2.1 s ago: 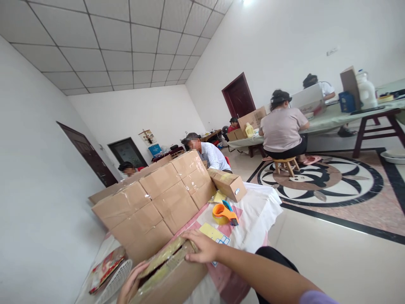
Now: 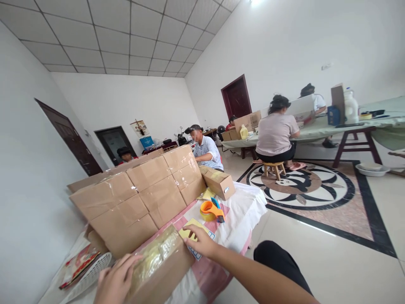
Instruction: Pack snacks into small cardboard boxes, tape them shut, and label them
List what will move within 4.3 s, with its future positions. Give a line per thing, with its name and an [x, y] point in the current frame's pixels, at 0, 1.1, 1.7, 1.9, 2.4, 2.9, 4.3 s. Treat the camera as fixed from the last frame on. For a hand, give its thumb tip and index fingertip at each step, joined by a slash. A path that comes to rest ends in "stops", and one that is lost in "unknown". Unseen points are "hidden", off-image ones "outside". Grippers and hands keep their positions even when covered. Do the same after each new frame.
orange and blue tape dispenser with yellow roll: [211, 211] [209, 207] [205, 221] [200, 228] [201, 228] [210, 215] [204, 242]
left hand: [131, 265]/[140, 260] [150, 276]/[154, 262] [180, 254]/[180, 255] [206, 253]/[200, 243] [203, 243]/[207, 242] [212, 247]/[214, 259] [209, 247]/[187, 217]
right hand: [185, 241]/[181, 229] [204, 217]/[204, 215] [201, 208]/[200, 212] [196, 216]/[197, 219] [202, 212]/[206, 224] [215, 200]/[213, 209] unknown

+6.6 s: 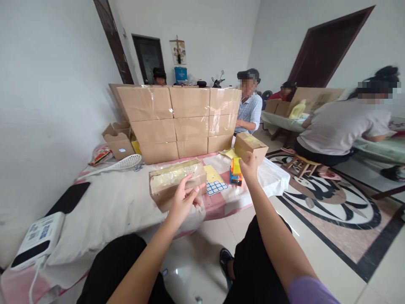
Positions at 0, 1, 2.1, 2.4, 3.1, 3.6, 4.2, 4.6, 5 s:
small cardboard box with yellowish tape on top: [176, 183] [176, 180] [168, 181] [163, 181] stops
yellow sheet of blue-edged labels: [214, 180] [214, 180] [209, 180] [206, 171] [216, 175] [217, 172] [216, 169] [218, 168] [210, 174]
small blue-edged label sticker: hidden hidden hidden hidden hidden hidden hidden [203, 189] [193, 183]
left hand: [199, 186]/[194, 178] [174, 190]/[179, 179] [159, 189]/[165, 181] [183, 188]/[187, 184] [208, 191]/[209, 186] [207, 191]/[206, 186] [202, 188]/[204, 190] [205, 190]/[206, 191] [194, 182]/[197, 184]

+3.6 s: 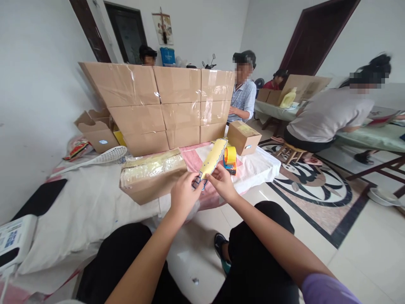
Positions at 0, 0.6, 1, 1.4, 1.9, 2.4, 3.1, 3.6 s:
yellow sheet of blue-edged labels: [212, 161] [210, 158] [212, 157] [204, 164] [200, 162] stops
small blue-edged label sticker: hidden hidden [198, 180] [187, 174] [192, 172] [187, 173] [181, 174] hidden
left hand: [202, 181]/[201, 176] [196, 178]/[198, 181] [200, 180]/[201, 181] [188, 172]/[190, 174] [193, 176]/[194, 176] [167, 165]/[167, 159] [157, 165]/[159, 166] [156, 168]/[158, 172]
right hand: [205, 175]/[208, 169] [205, 175]/[207, 170] [206, 175]/[209, 170] [214, 166]/[215, 157] [194, 177]/[189, 176] [197, 171]/[198, 169] [191, 163]/[194, 156] [167, 200]/[169, 158]

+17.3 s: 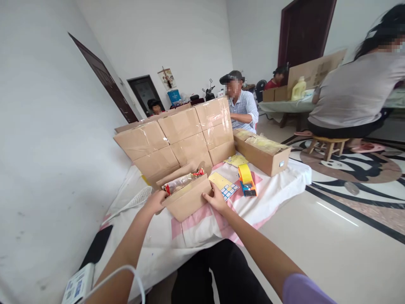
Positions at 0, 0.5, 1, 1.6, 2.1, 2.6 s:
small cardboard box with loose flaps: [185, 194] [185, 196] [188, 198] [195, 199] [196, 209] [199, 209]
red snack packet: [182, 182] [192, 183] [191, 190] [199, 193] [195, 203] [195, 203]
left hand: [169, 199]/[169, 199] [193, 187]/[193, 187] [189, 193]/[193, 184] [202, 191]/[207, 191] [170, 210]/[153, 206] [174, 213]/[178, 198]
right hand: [203, 194]/[207, 180] [204, 193]/[208, 179] [220, 183]/[215, 174] [221, 196]/[218, 182] [224, 200]/[213, 184] [219, 196]/[211, 197]

